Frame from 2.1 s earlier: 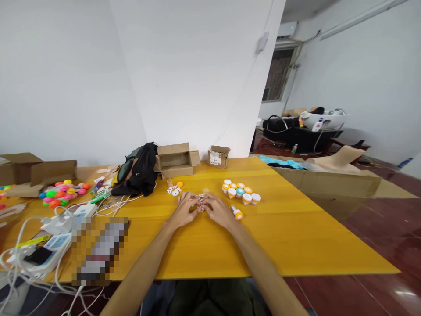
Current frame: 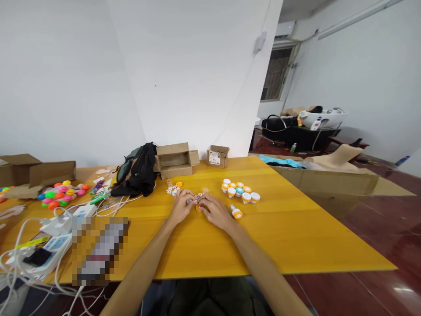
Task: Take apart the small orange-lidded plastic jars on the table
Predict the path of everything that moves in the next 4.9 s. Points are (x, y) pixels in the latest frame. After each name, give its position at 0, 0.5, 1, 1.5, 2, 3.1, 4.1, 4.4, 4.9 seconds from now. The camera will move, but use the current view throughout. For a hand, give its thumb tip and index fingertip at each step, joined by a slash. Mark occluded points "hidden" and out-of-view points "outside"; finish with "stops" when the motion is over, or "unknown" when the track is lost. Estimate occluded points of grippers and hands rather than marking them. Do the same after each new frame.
orange jar lid: (198, 209) (198, 209) hidden hidden hidden (200, 209) (194, 211) (194, 210) (194, 187)
left hand: (196, 200)/(197, 205) (195, 203)/(198, 207) (196, 209)/(200, 207) (202, 213)/(201, 209) (201, 213)/(202, 208) (199, 214)/(200, 208) (194, 219)/(194, 208) (197, 216)/(196, 201) (206, 218)/(197, 191)
right hand: (201, 207)/(197, 210) (202, 209)/(198, 212) (201, 207)/(197, 209) (203, 209)/(197, 209) (202, 209)/(197, 209) (206, 204)/(200, 206) (202, 207)/(200, 210) (204, 202)/(201, 204) (210, 189)/(206, 187)

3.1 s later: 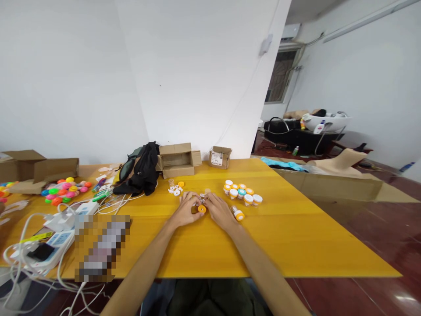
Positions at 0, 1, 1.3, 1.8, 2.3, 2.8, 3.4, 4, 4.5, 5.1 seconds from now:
orange jar lid: (202, 209) (195, 211) (196, 210) (196, 187) stops
bunch of small white jar parts: (201, 199) (199, 200) (199, 201) (200, 201) (205, 202) (206, 200) hidden hidden hidden (196, 182)
small jar with orange-and-white lid: (239, 215) (239, 215) (239, 215) (239, 215) (239, 215) (239, 215) (239, 215) (239, 215) (236, 213) (221, 207)
left hand: (201, 214)/(202, 208) (195, 219)/(195, 208) (198, 216)/(197, 201) (208, 218)/(199, 191) (212, 209)/(211, 192) (209, 200)/(212, 194) (205, 185)/(206, 184) (207, 183)/(205, 180) (209, 183)/(206, 177) (212, 202)/(219, 198)
right hand: (208, 205)/(202, 206) (203, 208)/(201, 210) (206, 202)/(203, 204) (212, 190)/(208, 188) (211, 190)/(207, 188) (214, 190)/(211, 188) (214, 192)/(210, 189) (209, 205)/(203, 198) (232, 213)/(228, 206) (214, 207)/(215, 205)

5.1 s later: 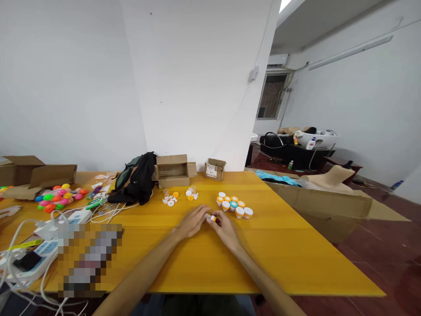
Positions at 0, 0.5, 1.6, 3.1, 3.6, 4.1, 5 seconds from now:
small jar with orange-and-white lid: (214, 219) (201, 216) (193, 214) (199, 215) stops
bunch of small lidded jars: (234, 205) (234, 205) (238, 206) (250, 213) stops
left hand: (205, 214)/(212, 210) (200, 211)/(202, 214) (199, 214)/(196, 217) (198, 208)/(195, 216) (198, 208)/(199, 210) (199, 211)/(201, 211) (199, 209)/(196, 216)
right hand: (207, 219)/(209, 216) (197, 218)/(196, 218) (213, 201)/(215, 198) (193, 218)/(196, 215) (196, 216)/(199, 213) stops

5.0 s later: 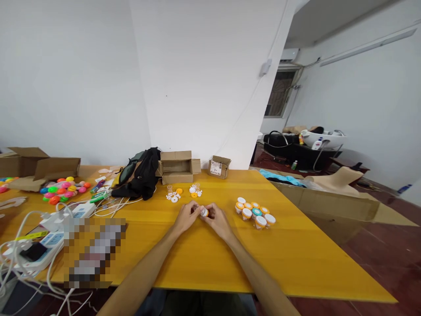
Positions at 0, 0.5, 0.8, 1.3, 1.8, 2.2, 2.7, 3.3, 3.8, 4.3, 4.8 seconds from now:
small jar with orange-and-white lid: (205, 212) (206, 210) (208, 209) (207, 211) (207, 208) (214, 204) (213, 205) (207, 213) stops
clear plastic jar cup: (197, 210) (195, 203) (196, 205) (197, 207) (211, 183) (216, 188) (214, 188) stops
left hand: (203, 207)/(200, 213) (198, 202)/(194, 203) (201, 210)/(197, 202) (198, 212)/(199, 204) (208, 187)/(213, 182) (213, 192)/(218, 190) (211, 190)/(216, 183) (204, 214)/(207, 213) stops
right hand: (198, 216)/(204, 212) (202, 214)/(205, 206) (203, 213)/(204, 207) (202, 214)/(204, 210) (202, 211)/(205, 207) (209, 205)/(211, 202) (207, 207)/(210, 204) (206, 217)/(202, 212) (204, 218)/(200, 215) (206, 217)/(200, 215) (204, 216)/(201, 209)

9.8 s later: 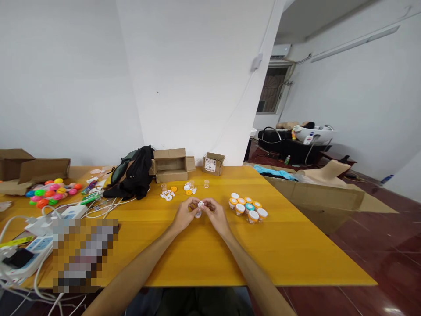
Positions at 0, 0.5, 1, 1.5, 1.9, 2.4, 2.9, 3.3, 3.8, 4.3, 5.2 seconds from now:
right hand: (200, 204)/(200, 205) (200, 204)/(197, 204) (199, 206)/(200, 204) (201, 205)/(199, 207) (201, 204)/(202, 214) (203, 203)/(201, 214) (202, 202)/(200, 213) (204, 201)/(202, 207) (201, 205)/(200, 203) (200, 204)/(198, 205) (203, 202)/(204, 212)

